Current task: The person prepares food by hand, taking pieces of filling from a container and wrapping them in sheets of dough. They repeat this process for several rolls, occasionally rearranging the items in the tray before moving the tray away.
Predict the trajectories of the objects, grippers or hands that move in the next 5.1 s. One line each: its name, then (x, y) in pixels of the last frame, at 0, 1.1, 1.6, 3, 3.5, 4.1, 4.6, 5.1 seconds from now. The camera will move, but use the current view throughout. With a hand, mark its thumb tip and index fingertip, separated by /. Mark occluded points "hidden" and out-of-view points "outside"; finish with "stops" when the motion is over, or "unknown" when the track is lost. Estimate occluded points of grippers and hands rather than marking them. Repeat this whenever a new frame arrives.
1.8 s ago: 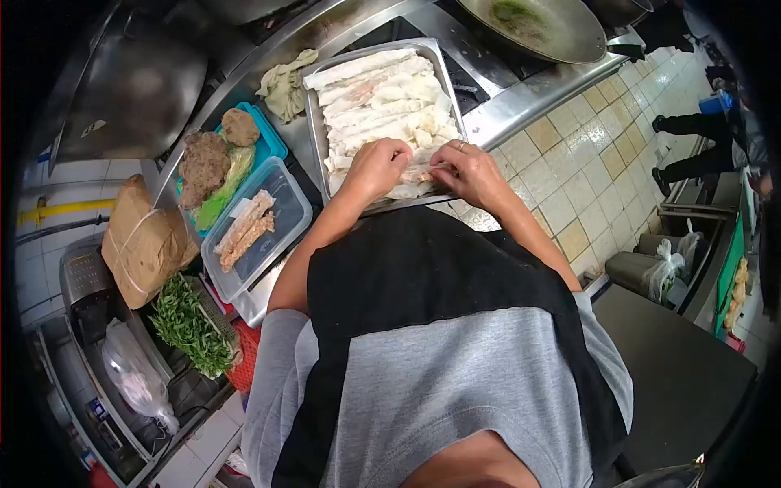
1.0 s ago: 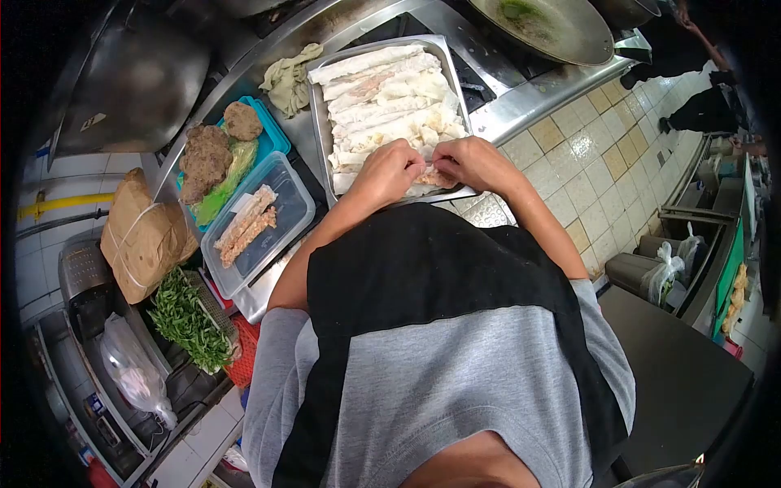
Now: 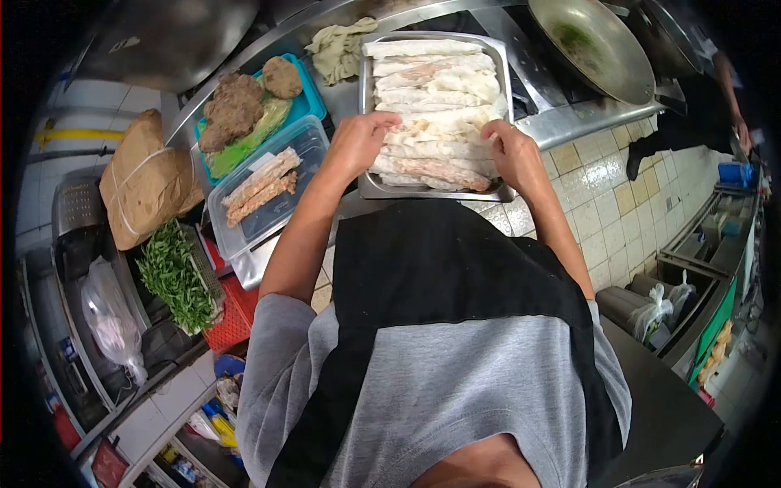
pink meat spring roll: (437, 172) (401, 171) (407, 157) (406, 149) (404, 159) (419, 162) (408, 164) (413, 164)
left hand: (392, 127)/(393, 124) (381, 159)/(383, 149) (379, 149)/(379, 139) (375, 147)/(371, 133) (371, 141)/(371, 139) (377, 146)/(373, 145) (380, 128)/(382, 128) (385, 150)/(390, 136)
right hand: (492, 143)/(490, 137) (413, 166)/(405, 152) (413, 145)/(408, 133) (395, 122)/(398, 120) (386, 154)/(389, 143) (393, 130)/(392, 123) (383, 143)/(399, 140) (430, 110)/(437, 108)

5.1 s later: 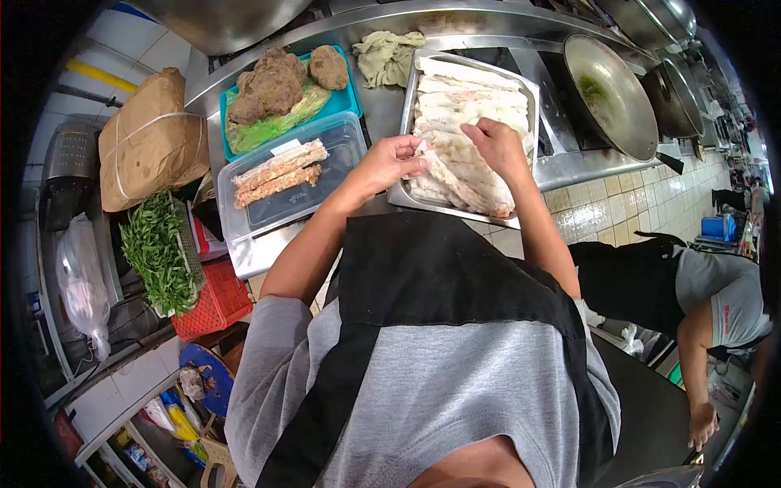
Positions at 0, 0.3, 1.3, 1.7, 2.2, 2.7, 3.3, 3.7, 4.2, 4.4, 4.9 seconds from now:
pink meat spring roll: (451, 181) (445, 174) (442, 174) (453, 179) (456, 180) (455, 182) (455, 187) (462, 197) stops
left hand: (428, 162)/(432, 150) (427, 155)/(433, 146) (429, 150)/(430, 142) (434, 137)/(443, 129) (439, 153)/(435, 149) (435, 158)/(436, 159) (434, 163)/(440, 153) (429, 169)/(440, 152) (449, 156)/(469, 130) (435, 165)/(457, 144) (436, 191)/(458, 178)
right hand: (470, 134)/(475, 133) (438, 175)/(446, 152) (434, 168)/(442, 154) (447, 158)/(450, 162) (445, 163)/(450, 161) (446, 153)/(451, 164) (445, 164)/(449, 169) (475, 143)/(471, 139) (502, 190)/(502, 188) (490, 207)/(494, 201) (478, 212)/(478, 196)

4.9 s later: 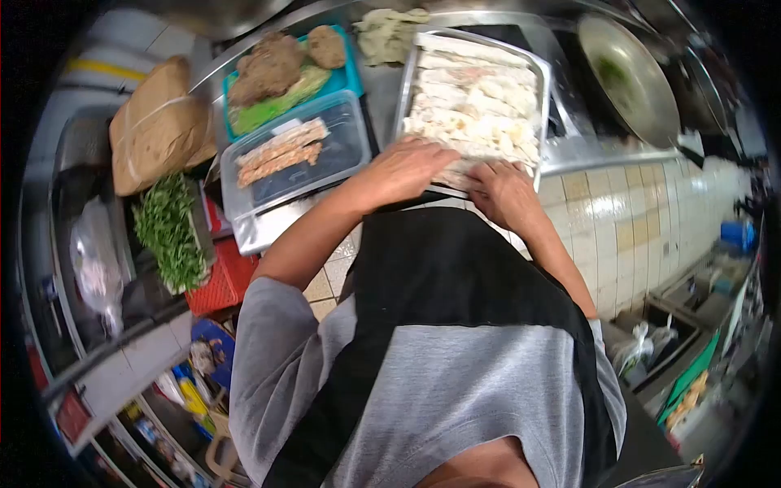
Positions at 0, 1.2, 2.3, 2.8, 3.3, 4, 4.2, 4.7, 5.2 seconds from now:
pink meat spring roll: (454, 178) (282, 173) stops
pink meat spring roll: (471, 77) (471, 77) (471, 77) (471, 77) (479, 73) (495, 121) (477, 142) (479, 131) (477, 120)
left hand: (431, 169)/(455, 156) (241, 189)/(242, 173) (445, 122)/(465, 101) (443, 81)/(456, 66) (456, 76)/(462, 63) (454, 105)/(467, 90) (436, 134)/(446, 120) (446, 129)/(457, 113) (448, 110)/(452, 103)
right hand: (477, 192)/(478, 176) (334, 137)/(330, 127) (512, 129)/(501, 106) (523, 87)/(526, 70) (511, 75)/(510, 65) (535, 152)/(538, 137) (524, 160)/(528, 142) (517, 145)/(518, 136) (510, 134)/(513, 126)

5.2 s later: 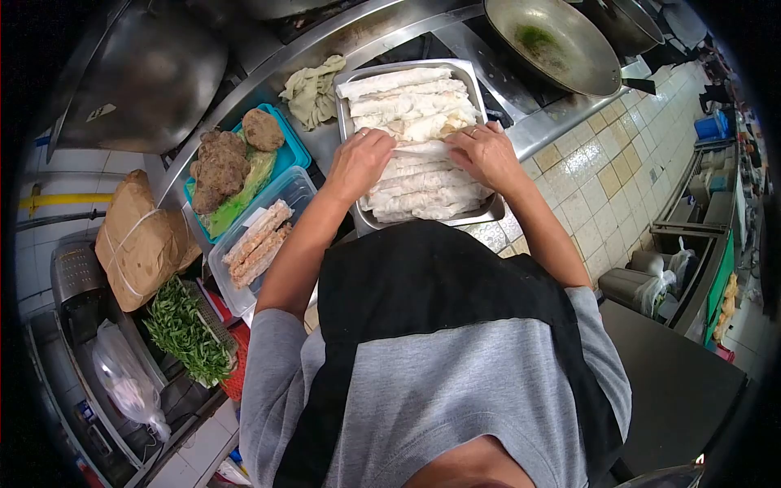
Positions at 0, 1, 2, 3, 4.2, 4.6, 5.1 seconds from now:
pink meat spring roll: (421, 149) (418, 161) (421, 152) (413, 139) (429, 172) (429, 175) (412, 169)
left hand: (390, 153)/(391, 145) (384, 172)/(385, 157) (387, 174)/(384, 163) (381, 149)/(380, 136) (386, 184)/(393, 170) (392, 213)/(403, 195) (411, 204)/(420, 190)
right hand: (455, 152)/(455, 143) (456, 161)/(455, 150) (453, 157)/(449, 144) (450, 146)/(446, 130) (473, 177)/(461, 166) (477, 196)/(473, 186) (433, 165)/(428, 155)

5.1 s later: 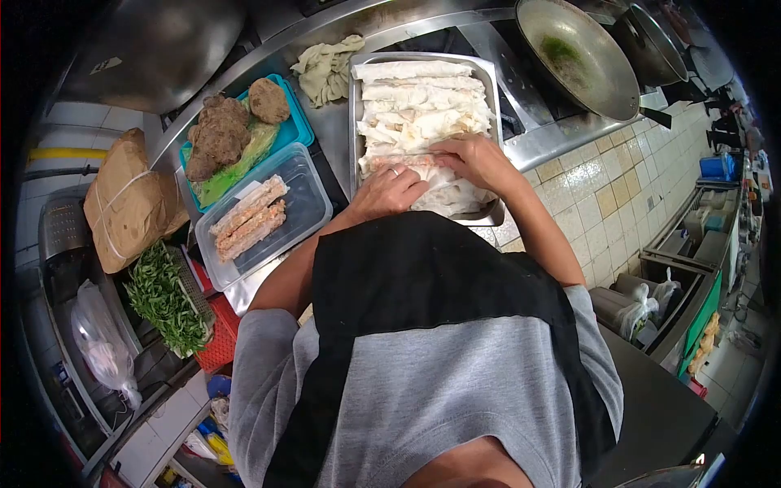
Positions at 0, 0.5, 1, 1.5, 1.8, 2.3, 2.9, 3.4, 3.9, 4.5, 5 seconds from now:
pink meat spring roll: (417, 162) (413, 164) (415, 167) (413, 119) (429, 110) (433, 107) (447, 108) (442, 112) (465, 101) (467, 95) (359, 71)
thin white dough wrapper: (447, 193) (445, 196) (446, 197) (440, 196) (440, 196) (440, 196) (440, 196) (440, 196) (429, 186) (421, 188) (409, 166)
left hand: (412, 198)/(424, 185) (414, 207)/(421, 194) (415, 217)/(423, 203) (407, 130)/(406, 128) (402, 106)/(407, 104) (377, 90)/(386, 89) (397, 110)/(406, 106) (422, 125)/(426, 125) (422, 145)/(420, 133) (426, 126)/(426, 115) (378, 86)/(389, 73)
right hand: (440, 162)/(437, 150) (429, 169)/(427, 154) (410, 168)/(406, 157) (410, 126)/(411, 110) (423, 109)/(419, 100) (438, 108)/(430, 102) (440, 104)/(434, 96) (431, 107)/(429, 96) (462, 88)/(456, 76) (460, 80)/(456, 66) (422, 131)/(416, 107)

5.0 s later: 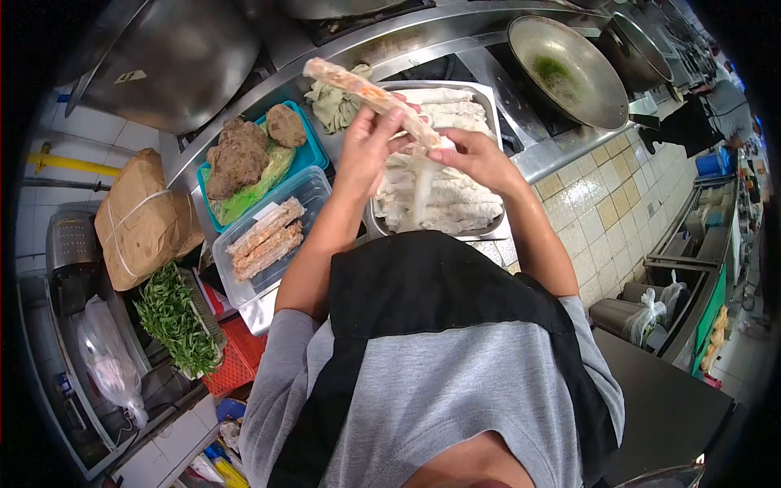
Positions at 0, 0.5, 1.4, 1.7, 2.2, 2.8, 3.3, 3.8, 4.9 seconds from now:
pink meat spring roll: (372, 98) (320, 135) (279, 268) stops
white wrapped spring roll: hidden hidden hidden (407, 196) (437, 198) (435, 203) (433, 213) (438, 213) (431, 204)
thin white dough wrapper: (422, 183) (455, 171) hidden hidden hidden hidden hidden hidden hidden
left hand: (394, 110)/(402, 99) (309, 136)/(317, 125) (223, 303)/(210, 302) (264, 245)/(257, 229) (410, 213)/(412, 192) (413, 229)/(414, 195) (415, 232)/(414, 205) (416, 228)/(416, 208) (417, 190)/(420, 193)
right hand: (433, 151)/(426, 130) (471, 142)/(470, 131) (304, 239)/(290, 227) (414, 170)/(409, 152) (473, 198)/(468, 179) (459, 223)/(457, 196) (459, 229)/(454, 202) (464, 225)/(465, 199) (444, 194)/(443, 186)

